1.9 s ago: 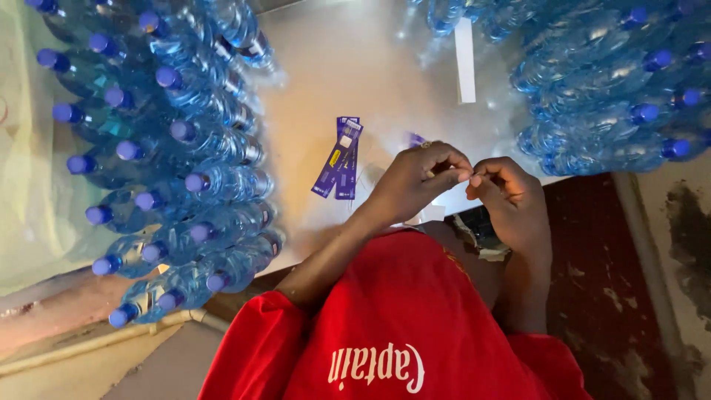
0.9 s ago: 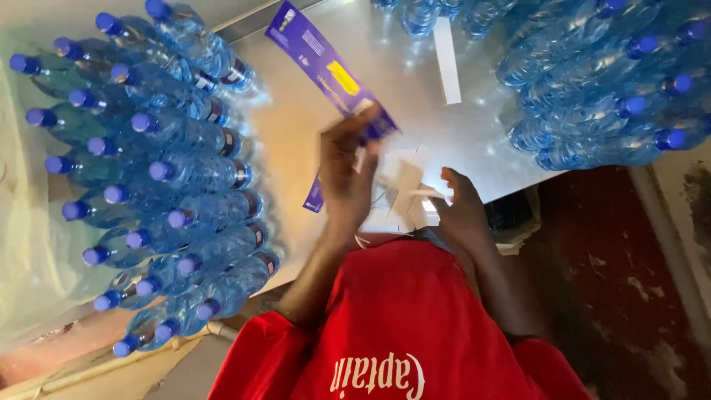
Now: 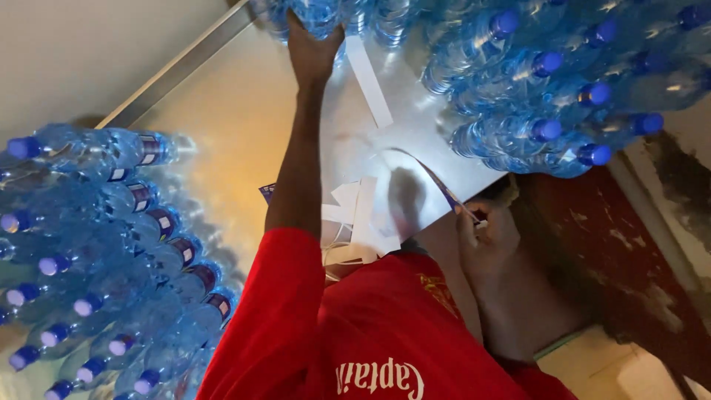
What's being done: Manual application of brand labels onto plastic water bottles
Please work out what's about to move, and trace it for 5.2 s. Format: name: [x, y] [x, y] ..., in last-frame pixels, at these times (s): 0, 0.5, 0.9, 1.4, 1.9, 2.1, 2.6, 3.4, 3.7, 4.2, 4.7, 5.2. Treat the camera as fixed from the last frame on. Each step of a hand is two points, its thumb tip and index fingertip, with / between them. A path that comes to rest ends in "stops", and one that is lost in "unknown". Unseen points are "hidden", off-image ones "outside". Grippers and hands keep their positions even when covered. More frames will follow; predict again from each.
purple brand label: [428, 174] [341, 174] [346, 196] [354, 191] [355, 188] [356, 188] [351, 195] [345, 206] [339, 241] [309, 310] hidden hidden
clear water bottle with blue cap: [314, 13] [344, 147] [354, 157] [354, 157] [354, 157] [356, 160] [349, 164] [343, 171] [346, 185] [331, 230] [216, 242] [134, 173]
left hand: [345, 26]/[304, 5] [355, 164]/[339, 156] [334, 192]/[328, 188] [342, 193]/[339, 190] [343, 191]/[341, 189] [344, 193]/[343, 192] [335, 192]/[338, 196] [330, 202]/[331, 203] [325, 221]/[322, 214] [338, 276]/[296, 253] [269, 218]/[250, 205] [176, 165]/[134, 190]
right hand: [462, 208]/[469, 205] [384, 164]/[385, 170] [381, 187]/[381, 195] [393, 182]/[390, 190] [392, 179]/[390, 188] [387, 178]/[386, 187] [374, 184]/[370, 191] [331, 148]/[334, 154] [361, 148]/[327, 150] [365, 203]/[317, 186] [231, 265]/[217, 203] [284, 190]/[296, 186]

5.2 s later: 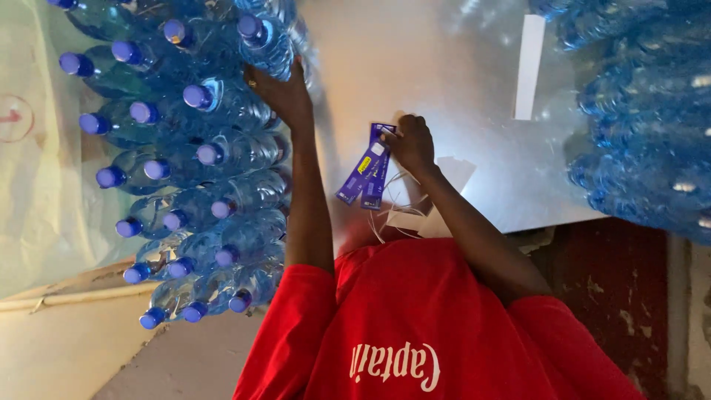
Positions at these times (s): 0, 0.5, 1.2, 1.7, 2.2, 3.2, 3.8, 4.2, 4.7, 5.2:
purple brand label: [378, 169] [381, 165] [437, 161] [465, 185] [470, 172] [485, 217] [488, 211] [476, 204] [470, 184] [566, 123]
white backing paper strip: hidden hidden hidden hidden hidden hidden hidden hidden [456, 208] [445, 189]
left hand: [296, 58]/[244, 63] [321, 96]/[283, 96] [436, 145]/[425, 134] [470, 187]/[471, 162] [453, 180]/[448, 172] [545, 231]/[546, 215] [488, 198]/[488, 193] [509, 220]/[505, 213] [441, 164]/[437, 165] [544, 217]/[543, 208]
right hand: [383, 134]/[396, 134] [404, 137]/[398, 135] [458, 163]/[453, 157] [478, 173]/[471, 175] [469, 189]/[466, 191] [564, 243]/[547, 220] [558, 219]/[528, 220] [530, 217]/[526, 202] [495, 199]/[493, 193] [547, 238]/[536, 198]

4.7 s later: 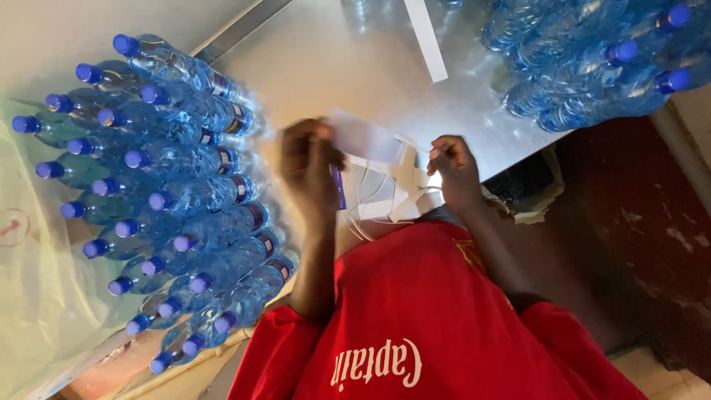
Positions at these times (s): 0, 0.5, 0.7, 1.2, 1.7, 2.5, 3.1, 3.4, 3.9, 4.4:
purple brand label: [361, 138] [426, 56] [492, 69] [468, 150] [426, 120] [426, 149] [428, 150] [428, 148] [417, 157] [410, 156]
clear water bottle with blue cap: [555, 83] [555, 83] [555, 83] [568, 87] [430, 105] [441, 109] [441, 109] [440, 110] [429, 118] [426, 116]
white backing paper strip: [409, 178] [400, 167] [397, 163] [397, 163] hidden hidden hidden hidden hidden hidden
left hand: [323, 129]/[322, 132] [437, 141]/[428, 133] [488, 140]/[483, 105] [556, 111]/[555, 64] [436, 125]/[428, 117] [410, 142]/[408, 148] [414, 138]/[412, 146] [410, 137]/[410, 145] [399, 145]/[403, 154] [399, 144]/[400, 153]
right hand: [432, 154]/[430, 150] [464, 162]/[454, 135] [507, 137]/[524, 131] [525, 162]/[524, 151] [474, 123]/[472, 124] [469, 141]/[466, 151] [471, 146]/[468, 152] [463, 138]/[461, 145] [448, 134]/[439, 140] [450, 117]/[430, 121]

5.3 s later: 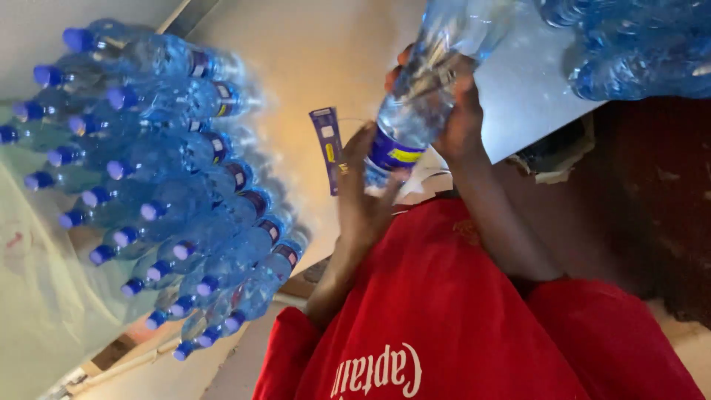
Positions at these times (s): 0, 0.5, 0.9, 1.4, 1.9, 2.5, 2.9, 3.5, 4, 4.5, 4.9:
purple brand label: [397, 151] hidden hidden hidden hidden hidden hidden hidden [241, 118] stops
clear water bottle with blue cap: [433, 83] [229, 134] [197, 128] [203, 124] stops
purple brand label: [329, 150] [329, 150] [326, 147] [339, 143] [316, 137] [332, 146] [361, 126] [437, 112] [369, 131] [208, 74] [514, 24]
white backing paper strip: hidden hidden hidden hidden hidden hidden hidden hidden [413, 194] [405, 162] hidden
left hand: [400, 164]/[363, 125] [279, 136]/[235, 124] [238, 124]/[212, 132] [268, 148]/[240, 157] [301, 128]/[292, 119] [308, 149]/[308, 135] [303, 137]/[302, 141] [401, 173]/[380, 125] [381, 148]/[382, 147] [257, 147]/[248, 140] [479, 123]/[464, 70]
right hand: [459, 82]/[412, 45] [243, 159]/[237, 103] [314, 103]/[310, 96] [338, 106]/[332, 98] [325, 117]/[323, 95] [332, 155]/[337, 151] [373, 137]/[382, 131] [446, 157]/[445, 153] [444, 151]/[427, 139] [423, 166]/[431, 141] [529, 118]/[554, 104]

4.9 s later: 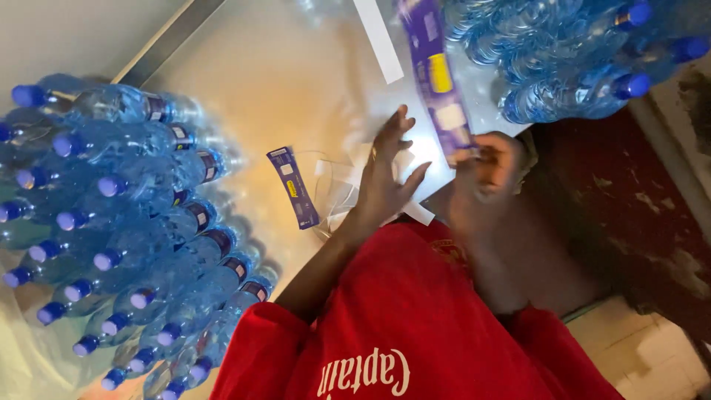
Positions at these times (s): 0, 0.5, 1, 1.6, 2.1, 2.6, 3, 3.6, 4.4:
purple brand label: [438, 76] [403, 189] [374, 146] [374, 165] [383, 158] [384, 158] [383, 162] [383, 163] [366, 157]
clear water bottle with blue cap: hidden [476, 16] [380, 101] [393, 122] [393, 122] [393, 122] [393, 122] [392, 128] [371, 128]
left hand: [425, 156]/[403, 114] [493, 24]/outside [396, 108]/[369, 110] [363, 155]/[363, 152] [371, 152]/[371, 152] [371, 150]/[367, 150] [366, 150]/[364, 153] [367, 150]/[366, 156] [353, 158]/[360, 164]
right hand: [459, 152]/[478, 139] [481, 186]/[481, 178] [412, 146]/[411, 144] [415, 161]/[414, 167] [426, 152]/[426, 164] [427, 147]/[425, 158] [426, 151]/[423, 161] [418, 152]/[417, 155] [387, 166]/[382, 154]

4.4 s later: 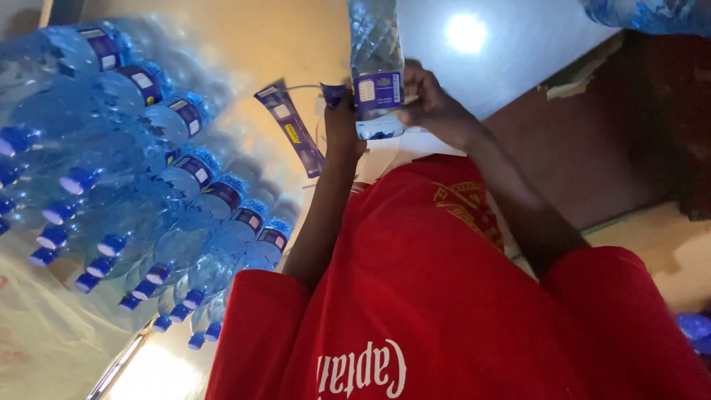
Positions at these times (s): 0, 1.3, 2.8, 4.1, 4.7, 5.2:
clear water bottle with blue cap: [377, 56] [202, 166] [175, 173] stops
purple brand label: [292, 131] [292, 131] [285, 164] [283, 189] [439, 149] [325, 219]
left hand: [359, 89]/[368, 96] [267, 185]/[209, 160] [256, 143]/[265, 120] [275, 220]/[267, 192] [348, 141]/[346, 147] [345, 248]/[355, 234]
right hand: [398, 111]/[395, 87] [237, 201]/[211, 155] [272, 130]/[265, 132] [282, 208]/[297, 190] [467, 214]/[494, 187] [369, 224]/[367, 209]

